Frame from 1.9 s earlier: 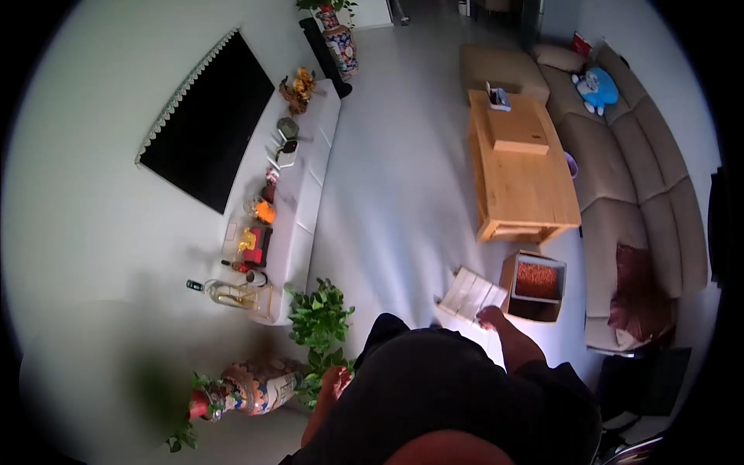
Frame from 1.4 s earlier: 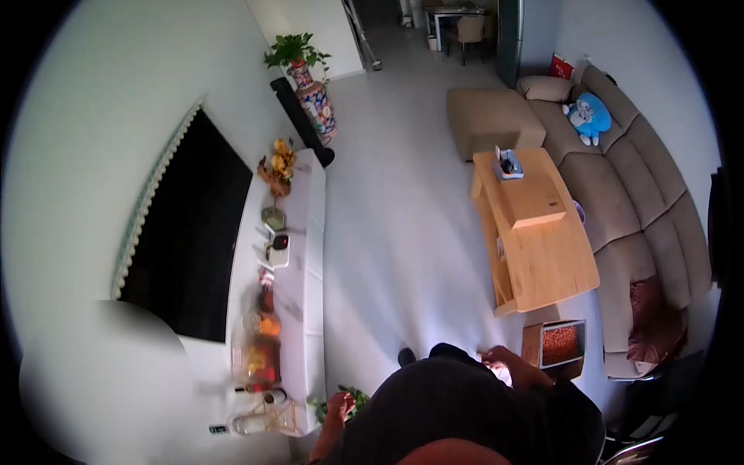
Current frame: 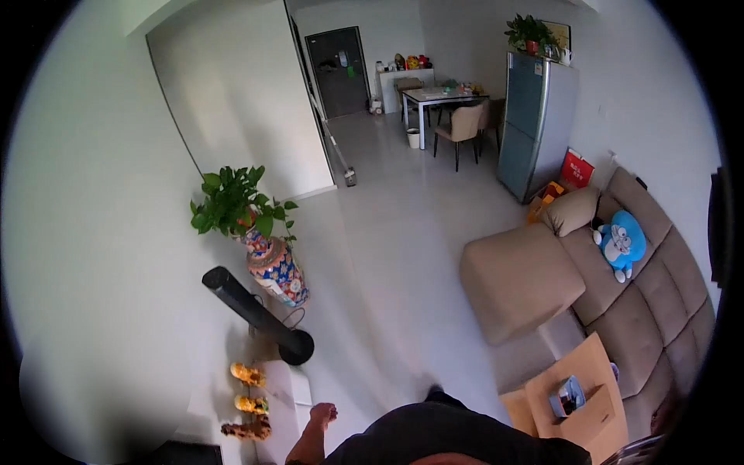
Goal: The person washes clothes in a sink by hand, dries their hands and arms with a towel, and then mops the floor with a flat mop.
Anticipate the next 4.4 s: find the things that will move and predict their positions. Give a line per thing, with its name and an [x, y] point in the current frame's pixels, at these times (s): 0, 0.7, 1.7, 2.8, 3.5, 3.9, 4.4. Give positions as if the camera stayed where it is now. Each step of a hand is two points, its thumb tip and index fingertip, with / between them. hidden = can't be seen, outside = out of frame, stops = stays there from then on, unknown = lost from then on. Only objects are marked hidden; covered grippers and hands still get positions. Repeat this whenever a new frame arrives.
left hand: [328, 403]/[331, 406] [345, 320]/[346, 323] [339, 207]/[340, 209] [338, 140]/[339, 142] [326, 126]/[322, 132] [323, 123]/[322, 127] [340, 113]/[339, 116]
right hand: [486, 416]/[487, 419] [434, 255]/[437, 255] [419, 206]/[421, 209] [406, 156]/[406, 158] [396, 130]/[396, 131] [397, 126]/[397, 127] [374, 108]/[375, 109]

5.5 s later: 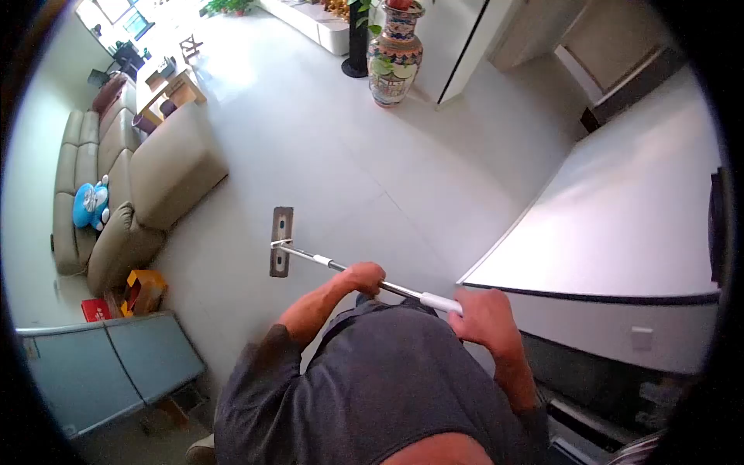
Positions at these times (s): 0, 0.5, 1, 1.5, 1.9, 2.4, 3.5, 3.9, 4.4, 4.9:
flat mop with white and metal handle: [344, 270] [327, 192] [282, 154] [247, 90] [249, 33] [225, 14] outside outside outside outside
left hand: [377, 291]/[374, 285] [355, 202]/[347, 198] [274, 187]/[283, 190] [259, 114]/[260, 115] [242, 53]/[243, 54] [226, 25]/[227, 26] [220, 12]/[222, 13] outside/[239, 0] outside outside
right hand: [455, 313]/[465, 304] [430, 143]/[426, 133] [329, 47]/[323, 45] [273, 14]/[272, 13] outside outside outside outside outside outside

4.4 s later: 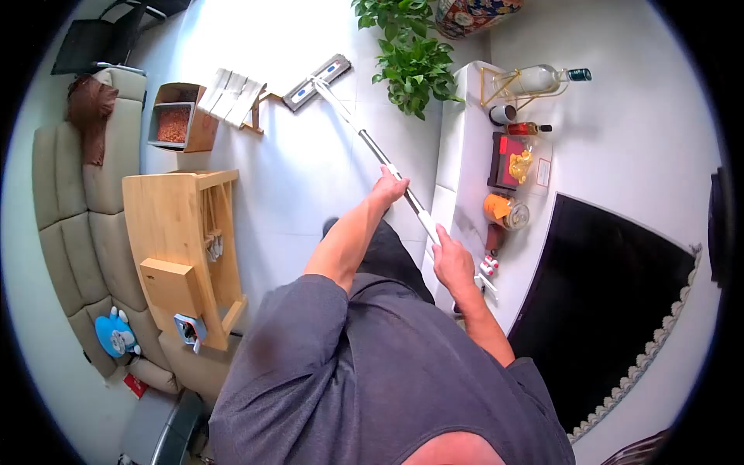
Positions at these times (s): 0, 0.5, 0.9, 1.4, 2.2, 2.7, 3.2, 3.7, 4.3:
flat mop with white and metal handle: [377, 151] [361, 114] [309, 0] outside outside outside outside outside outside
left hand: [409, 185]/[380, 170] [404, 160]/[400, 168] [247, 78]/[251, 82] [213, 97]/[220, 102] outside/[176, 3] outside outside outside outside
right hand: [438, 253]/[442, 232] [437, 243]/[442, 223] [357, 44]/[364, 40] outside outside outside outside outside outside

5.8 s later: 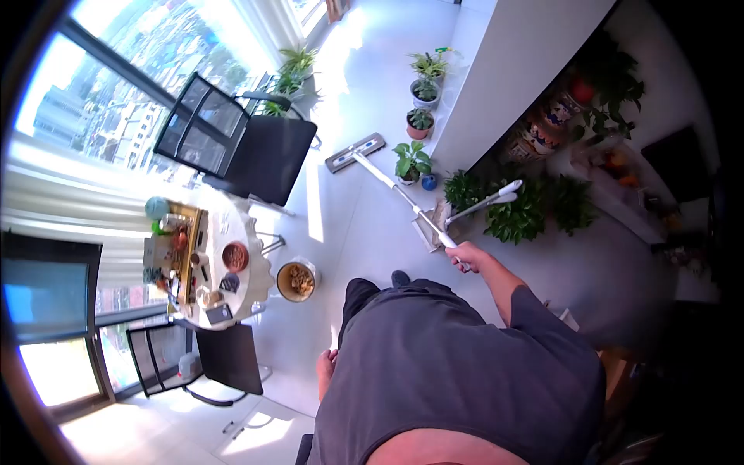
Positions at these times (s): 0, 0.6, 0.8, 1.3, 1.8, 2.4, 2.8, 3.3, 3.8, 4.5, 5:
flat mop with white and metal handle: [401, 193] [386, 115] [385, 86] [380, 26] [399, 2] outside outside [425, 5] outside outside outside
left hand: [324, 350]/[330, 351] [269, 194]/[272, 198] [275, 161]/[278, 165] [293, 98]/[295, 102] [307, 37]/[305, 38] outside/[348, 2] outside outside outside outside outside
right hand: [449, 252]/[452, 258] [423, 169]/[424, 179] [410, 128]/[411, 136] [392, 46]/[392, 51] [400, 15]/[400, 19] [420, 1]/[419, 3] outside [440, 6]/[442, 10] outside outside outside

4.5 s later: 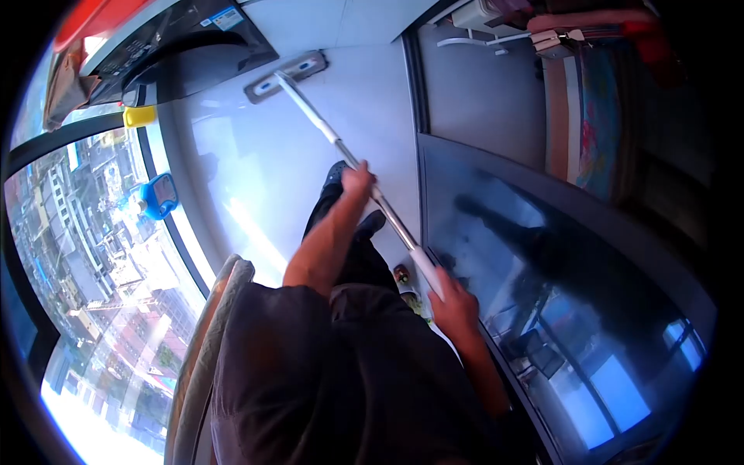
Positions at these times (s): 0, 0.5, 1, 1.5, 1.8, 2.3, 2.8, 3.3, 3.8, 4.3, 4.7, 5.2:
flat mop with white and metal handle: [349, 157] [404, 209] [421, 150] [418, 187] [416, 251] [400, 159] [298, 143] [207, 170] [254, 201] [345, 257] [233, 251] [253, 206]
left hand: [368, 163]/[368, 174] [426, 231]/[418, 238] [436, 170]/[435, 178] [424, 224]/[419, 219] [429, 279]/[420, 277] [421, 182]/[413, 196] [333, 143]/[334, 160] [238, 161]/[243, 171] [287, 191]/[294, 202] [384, 233]/[390, 240] [257, 219]/[264, 220] [287, 184]/[298, 192]
right hand: [437, 298]/[447, 272] [463, 364]/[475, 342] [476, 308]/[488, 288] [452, 334]/[463, 315] [444, 389]/[454, 375] [459, 315]/[469, 292] [398, 283]/[402, 246] [273, 287]/[274, 245] [370, 301]/[356, 266] [472, 348]/[464, 330] [334, 296]/[308, 287] [377, 281]/[356, 259]

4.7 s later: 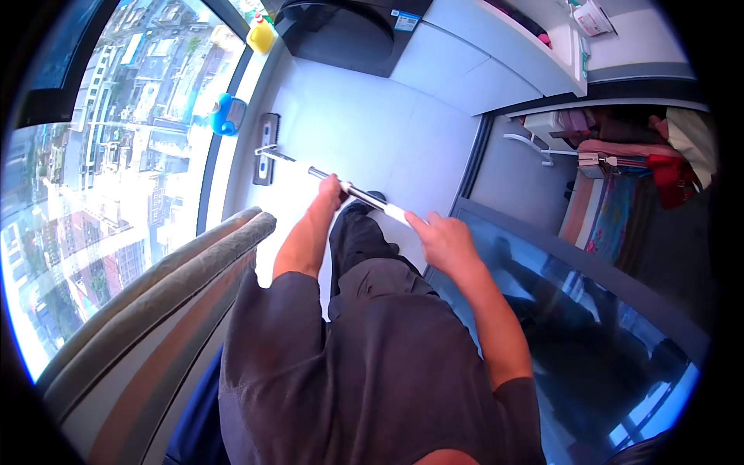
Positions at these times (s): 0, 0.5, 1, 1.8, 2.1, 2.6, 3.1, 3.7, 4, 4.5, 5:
flat mop with white and metal handle: [321, 176] [365, 152] [438, 235] [532, 368] [513, 387] [496, 360] [530, 160] [519, 84] [513, 76] [498, 66] [498, 66]
left hand: [336, 174]/[339, 179] [380, 161]/[384, 173] [445, 263]/[434, 269] [318, 168]/[315, 176] [291, 197]/[286, 206] [330, 192]/[328, 191] [262, 141]/[261, 146] [259, 145]/[263, 149] [265, 144]/[268, 149] outside outside
right hand: [429, 235]/[413, 217] [467, 236]/[461, 212] [444, 365]/[456, 350] [560, 352]/[554, 351] [550, 376]/[541, 376] [566, 355]/[560, 360] [632, 142]/[623, 153] [570, 34]/[573, 38] [551, 25]/[557, 30] [542, 59]/[561, 74] [440, 119]/[440, 122]

